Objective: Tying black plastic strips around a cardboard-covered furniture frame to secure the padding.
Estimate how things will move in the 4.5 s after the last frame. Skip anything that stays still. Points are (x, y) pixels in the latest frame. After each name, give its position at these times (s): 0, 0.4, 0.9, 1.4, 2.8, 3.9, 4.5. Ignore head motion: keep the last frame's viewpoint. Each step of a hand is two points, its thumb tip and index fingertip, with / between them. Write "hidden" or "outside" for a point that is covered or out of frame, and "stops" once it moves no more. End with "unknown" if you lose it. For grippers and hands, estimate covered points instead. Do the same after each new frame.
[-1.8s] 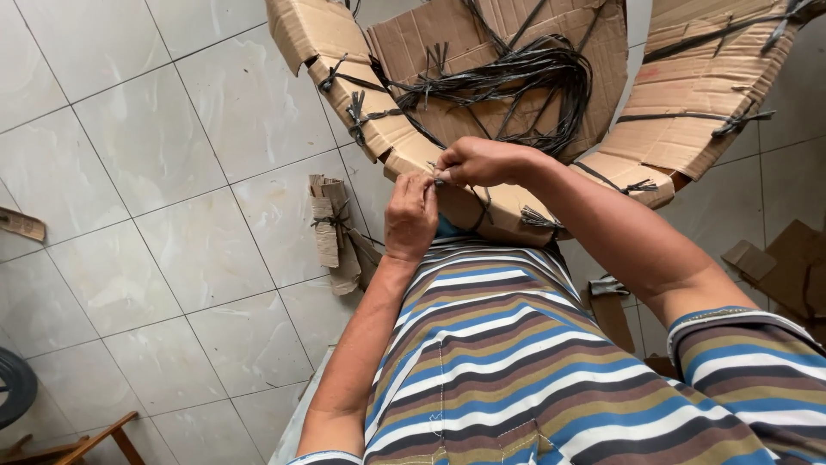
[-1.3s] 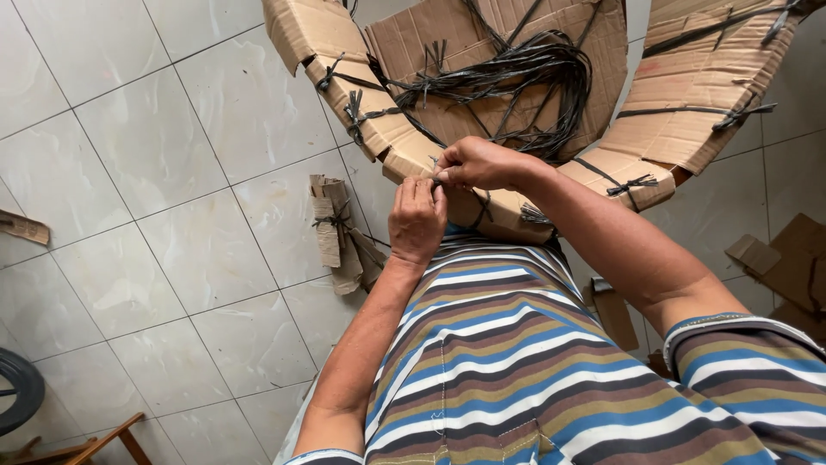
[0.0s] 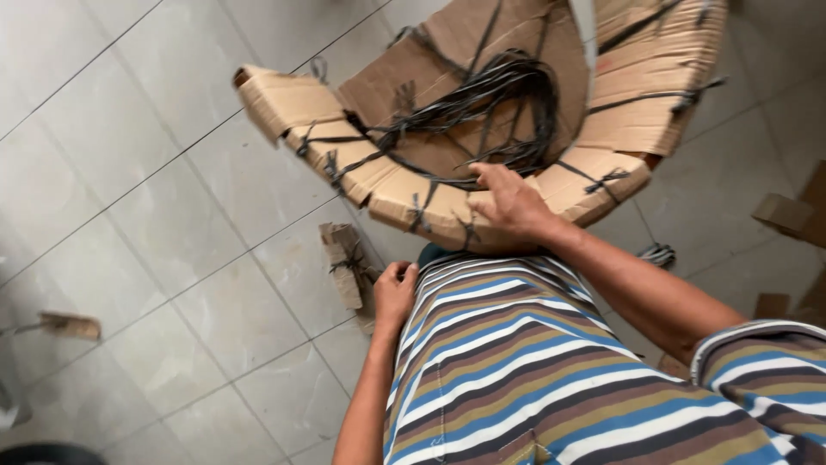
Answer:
left hand: (415, 265)/(413, 264) (426, 232)/(416, 221) (471, 223)/(451, 209) (476, 217)/(458, 216) stops
right hand: (473, 205)/(471, 166) (472, 222)/(475, 191) (509, 216)/(516, 211) (513, 211)/(521, 214) stops

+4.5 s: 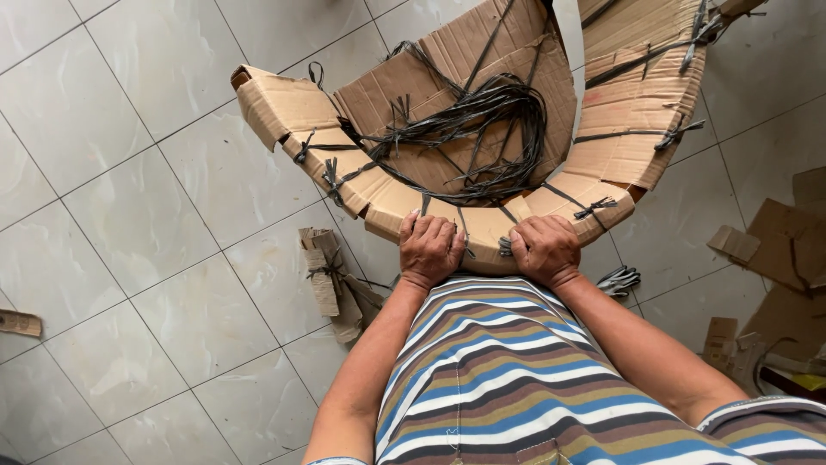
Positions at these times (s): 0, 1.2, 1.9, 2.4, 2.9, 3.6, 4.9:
left hand: (466, 231)/(452, 231) (466, 232)/(452, 232) (465, 231)/(452, 231) (463, 231)/(452, 230) (470, 230)/(454, 212) (462, 220)/(453, 215) (452, 218)/(443, 207)
right hand: (510, 231)/(515, 234) (510, 231)/(515, 234) (511, 230)/(516, 234) (512, 229)/(517, 234) (515, 243)/(515, 224) (683, 255)/(670, 235) (720, 140)/(706, 136)

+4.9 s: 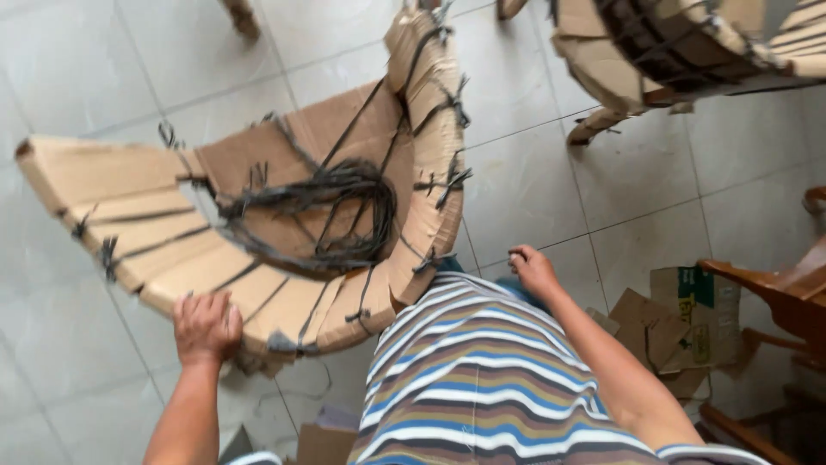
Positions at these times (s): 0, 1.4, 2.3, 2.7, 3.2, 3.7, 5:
long black plastic strip: hidden (383, 174) (322, 164) (354, 227) (378, 206) (411, 164) (474, 195)
left hand: (233, 305)/(229, 292) (325, 296)/(319, 297) (328, 300)/(323, 297) (340, 244)/(358, 231) (300, 249)/(315, 239) (294, 275)/(300, 270) (387, 221)/(381, 252)
right hand: (512, 258)/(507, 251) (388, 180)/(388, 174) (327, 158)/(321, 163) (362, 217)/(352, 222) (436, 165)/(449, 169) (526, 31)/(532, 47) (557, 151)/(574, 169)

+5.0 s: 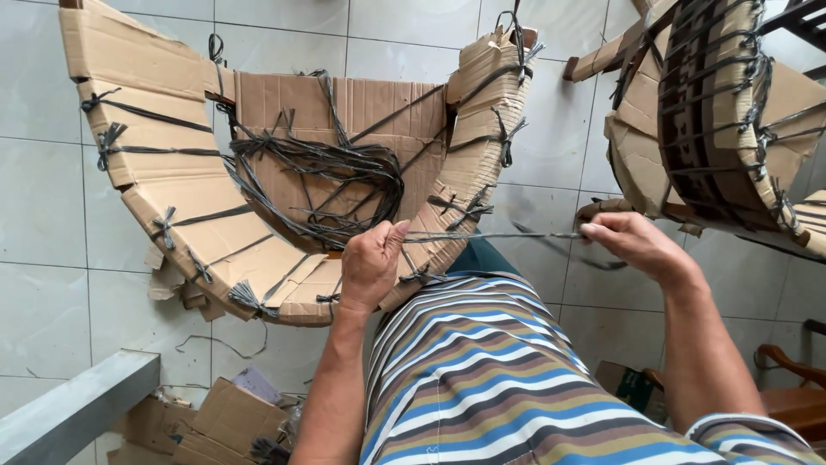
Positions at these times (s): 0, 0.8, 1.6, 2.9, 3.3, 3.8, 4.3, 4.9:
long black plastic strip: (493, 235) (514, 227) (459, 236) (448, 158) (453, 141) (440, 131) (487, 117) (487, 105)
left hand: (404, 226)/(385, 252) (415, 218)/(419, 242) (418, 212)/(426, 236) (441, 140)/(447, 152) (455, 122)/(457, 137) (409, 112)/(416, 115) (394, 106)/(404, 107) (421, 70)/(435, 79)
right hand: (583, 227)/(590, 250) (608, 215)/(605, 233) (502, 241)/(494, 251) (511, 175)/(510, 182) (499, 182)/(501, 191) (502, 153)/(505, 164) (553, 139)/(549, 154) (559, 112)/(555, 125)

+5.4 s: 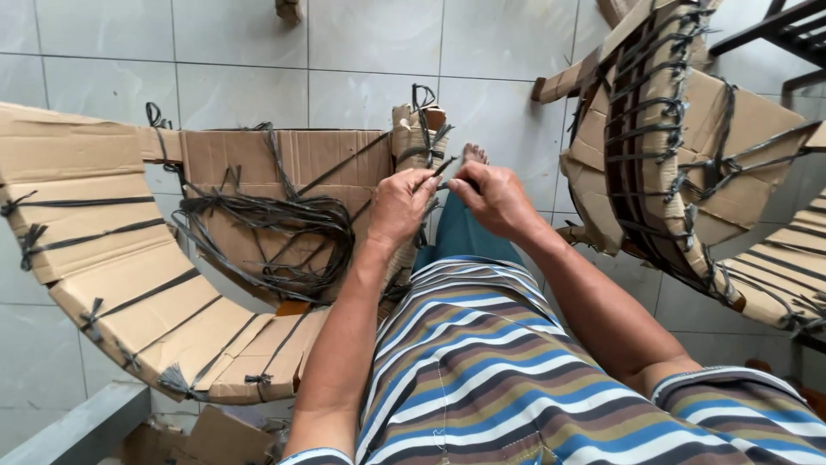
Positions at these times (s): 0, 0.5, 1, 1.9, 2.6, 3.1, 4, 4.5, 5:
long black plastic strip: (440, 174) (432, 177) (433, 185) (414, 176) (421, 201) (421, 198) (412, 192) (417, 190) (420, 192)
left hand: (437, 176)/(441, 176) (435, 181)/(433, 203) (418, 180)/(419, 192) (412, 160)/(414, 179) (415, 202)/(413, 197) (420, 208)/(416, 195) (411, 200)/(413, 172) (414, 184)/(412, 205) (404, 201)/(406, 204)
right hand: (451, 184)/(453, 185) (440, 161)/(432, 147) (459, 180)/(457, 179) (415, 193)/(415, 178) (426, 198)/(419, 202) (425, 193)/(420, 196) (426, 184)/(421, 191) (428, 186)/(422, 192) (440, 180)/(438, 183)

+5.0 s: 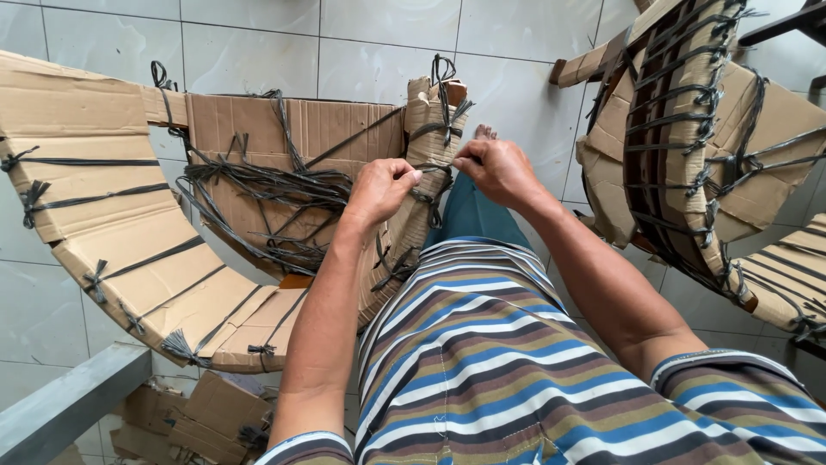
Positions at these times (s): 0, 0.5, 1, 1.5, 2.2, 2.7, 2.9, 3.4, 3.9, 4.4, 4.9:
long black plastic strip: (436, 168) (447, 168) (456, 159) (445, 149) (436, 150) (435, 156) (436, 157) (437, 159) (437, 159) (436, 167) (434, 168)
left hand: (419, 176)/(421, 180) (418, 155)/(421, 164) (455, 170)/(455, 161) (448, 161)/(446, 158) (431, 156)/(418, 132) (433, 165)/(424, 139) (431, 164)/(423, 141) (430, 162)/(430, 161) (435, 163)/(432, 164) (422, 180)/(417, 184) (370, 180)/(370, 173)
right hand: (459, 155)/(456, 159) (496, 172)/(494, 180) (468, 153)/(471, 161) (450, 147)/(444, 144) (441, 154)/(443, 148) (440, 163)/(435, 154) (446, 161)/(442, 156) (443, 157)/(438, 161) (441, 160)/(442, 160) (450, 163)/(455, 168) (490, 138)/(487, 137)

